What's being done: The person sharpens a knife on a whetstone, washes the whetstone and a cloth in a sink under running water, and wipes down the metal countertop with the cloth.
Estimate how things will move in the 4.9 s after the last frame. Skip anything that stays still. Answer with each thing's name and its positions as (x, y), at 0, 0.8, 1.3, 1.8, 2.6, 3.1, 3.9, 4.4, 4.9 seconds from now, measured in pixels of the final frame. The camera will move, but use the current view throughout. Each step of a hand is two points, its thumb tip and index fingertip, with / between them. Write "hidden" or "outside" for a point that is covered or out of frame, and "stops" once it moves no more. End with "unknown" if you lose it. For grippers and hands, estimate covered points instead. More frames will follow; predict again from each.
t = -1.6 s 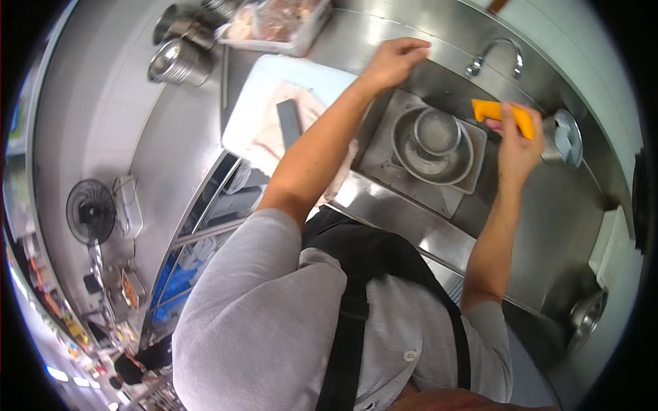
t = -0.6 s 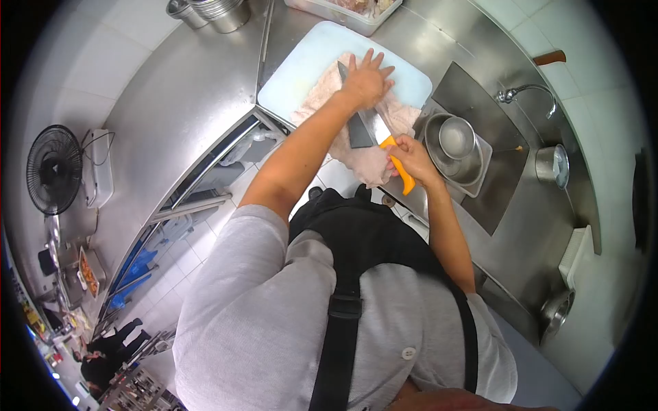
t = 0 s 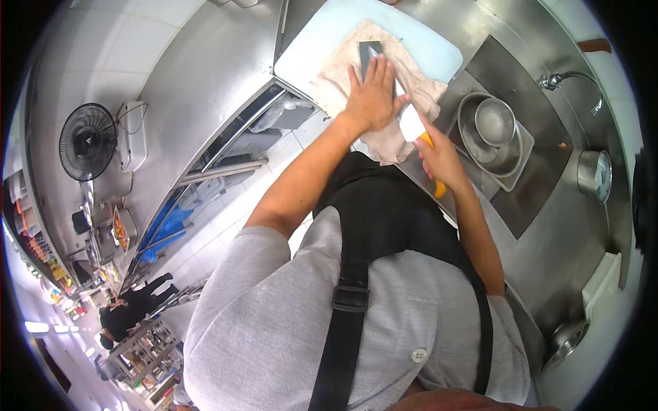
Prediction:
chef's knife with yellow handle: (408, 119) (396, 110) (398, 109) (395, 111) (388, 88) (382, 80) (390, 74) stops
left hand: (408, 95)/(387, 62) (392, 96)/(379, 68) (392, 106)/(381, 77) (395, 116)/(380, 87) (379, 68)/(361, 54) (377, 73)/(358, 54) (388, 69)/(373, 46) (382, 56)/(372, 36) (373, 61)/(364, 36)
right hand: (417, 143)/(417, 116) (403, 136)/(403, 112) (400, 124)/(406, 94) (402, 141)/(408, 114) (389, 94)/(385, 71) (386, 89)/(383, 66) (393, 87)/(394, 63) (387, 75)/(389, 51) (385, 77)/(392, 56)

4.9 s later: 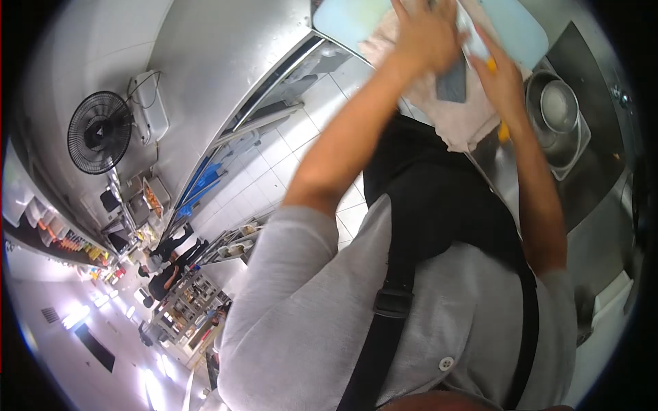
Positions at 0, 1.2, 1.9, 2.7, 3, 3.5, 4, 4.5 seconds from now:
chef's knife with yellow handle: (473, 43) (477, 41) (487, 125) (471, 42) (476, 62) (452, 16) (496, 103) (499, 91)
left hand: (450, 27)/outside (469, 27)/outside (482, 132)/(479, 96) (459, 28)/outside (466, 61)/(459, 27) (435, 6)/outside (476, 109)/(470, 72) (483, 95)/(477, 62)
right hand: (469, 54)/(476, 27) (472, 53)/(480, 24) (490, 147)/(499, 114) (466, 55)/(471, 24) (476, 80)/(486, 56) (472, 47)/(466, 20) (504, 149)/(506, 121) (508, 142)/(510, 111)

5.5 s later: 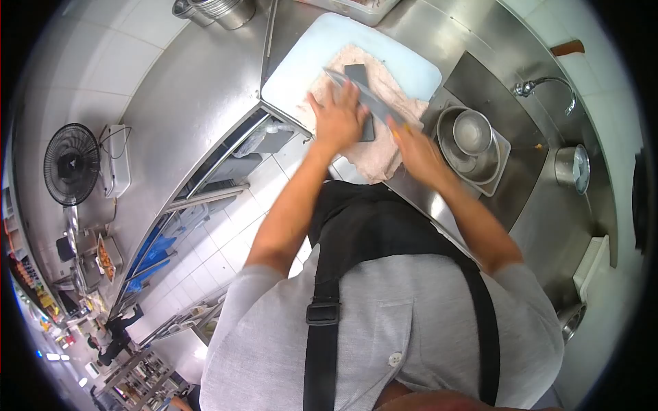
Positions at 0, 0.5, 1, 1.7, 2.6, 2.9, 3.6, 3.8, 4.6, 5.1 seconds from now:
chef's knife with yellow handle: (379, 109) (355, 85) (371, 99) (352, 106) (403, 135) (403, 144) (389, 143) (366, 81) (417, 167) (398, 129)
left hand: (366, 109)/(354, 86) (340, 92)/(322, 75) (362, 101)/(344, 77) (343, 118)/(315, 100) (392, 140)/(379, 108) (398, 150)/(383, 118) (389, 144)/(368, 113) (359, 77)/(338, 60) unknown
right hand: (397, 139)/(391, 119) (374, 105)/(366, 92) (386, 126)/(381, 107) (369, 116)/(361, 102) (415, 165)/(413, 142) (415, 178)/(414, 153) (400, 167)/(401, 142) (375, 107)/(373, 88) (427, 181)/(426, 186) (401, 138)/(406, 148)

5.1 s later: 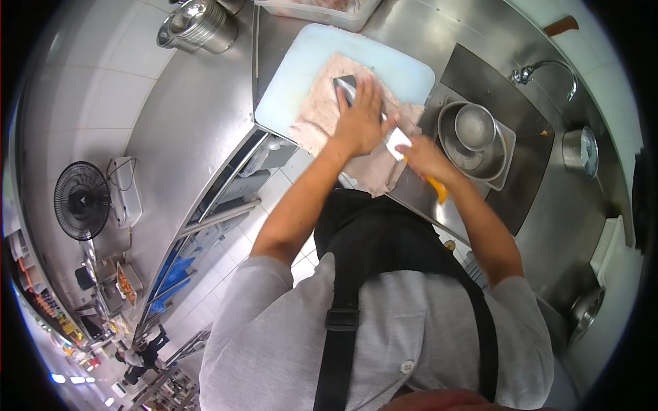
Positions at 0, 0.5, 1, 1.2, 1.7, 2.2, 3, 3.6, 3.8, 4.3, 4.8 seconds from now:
chef's knife with yellow handle: (394, 140) (400, 160) (401, 172) (383, 118) (376, 117) (369, 106) (351, 70) (375, 100) (382, 128) (370, 124) (368, 118)
left hand: (400, 123)/(379, 88) (413, 130)/(399, 98) (412, 130)/(401, 97) (395, 86)/(381, 59) (385, 78)/(370, 51) (372, 72)/(362, 47) (285, 54)/(315, 54) (324, 70)/(334, 70) (335, 84)/(332, 72) (385, 83)/(377, 59) (388, 80)/(381, 57)
right hand: (398, 149)/(404, 158) (403, 170)/(410, 179) (403, 173)/(407, 182) (386, 129)/(396, 143) (377, 121)/(390, 134) (367, 118)/(379, 111) (359, 87)/(359, 97) (388, 118)/(393, 138) (391, 140)/(396, 140) (371, 133)/(379, 132) (369, 129)/(379, 124)

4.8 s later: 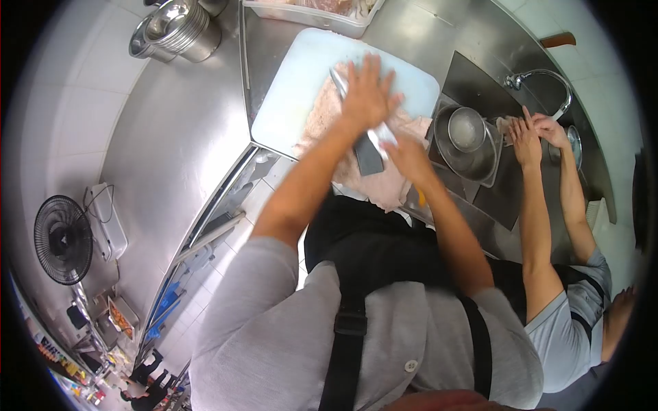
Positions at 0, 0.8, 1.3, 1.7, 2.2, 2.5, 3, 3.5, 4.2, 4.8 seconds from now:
chef's knife with yellow handle: (379, 134) (356, 125) (368, 128) (384, 145) (411, 177) (408, 167) (351, 109) (384, 142) (395, 180) (397, 152)
left hand: (401, 95)/(391, 69) (343, 125)/(329, 99) (357, 129)/(341, 95) (382, 155)/(360, 115) (407, 181)/(393, 139) (398, 159)/(379, 122) (339, 114)/(310, 90) (374, 146)/(352, 112) (385, 185)/(367, 148) (409, 135)/(394, 99)
right hand: (382, 145)/(389, 139) (376, 150)/(370, 128) (388, 158)/(385, 138) (400, 184)/(400, 161) (423, 207)/(424, 187) (421, 197)/(418, 177) (375, 134)/(367, 116) (404, 169)/(399, 147) (415, 209)/(415, 185) (405, 158)/(409, 170)

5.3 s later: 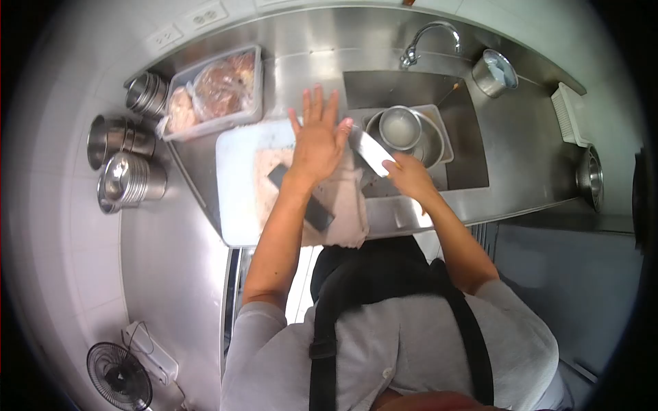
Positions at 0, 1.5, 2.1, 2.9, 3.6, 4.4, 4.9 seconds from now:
chef's knife with yellow handle: (374, 155) (546, 98) outside (444, 9) stops
gray rectangular whetstone: (301, 197) (301, 197) (301, 197) (294, 193) (237, 217) (217, 211) (202, 220)
pale pink cloth: (313, 197) (313, 197) (313, 197) (313, 197) (292, 201) (327, 130) (234, 184)
left hand: (350, 121)/(334, 92) (440, 77)/(443, 77) (413, 70)/(418, 76) (318, 192)/(295, 204) (235, 224)/(244, 224) (218, 217)/(220, 217) (204, 227)/(209, 226)
right hand: (384, 163)/(392, 167) (555, 107)/(550, 94) outside (356, 170)/(344, 153) (279, 218)/(264, 197) (336, 117)/(326, 111) (229, 209)/(226, 209)

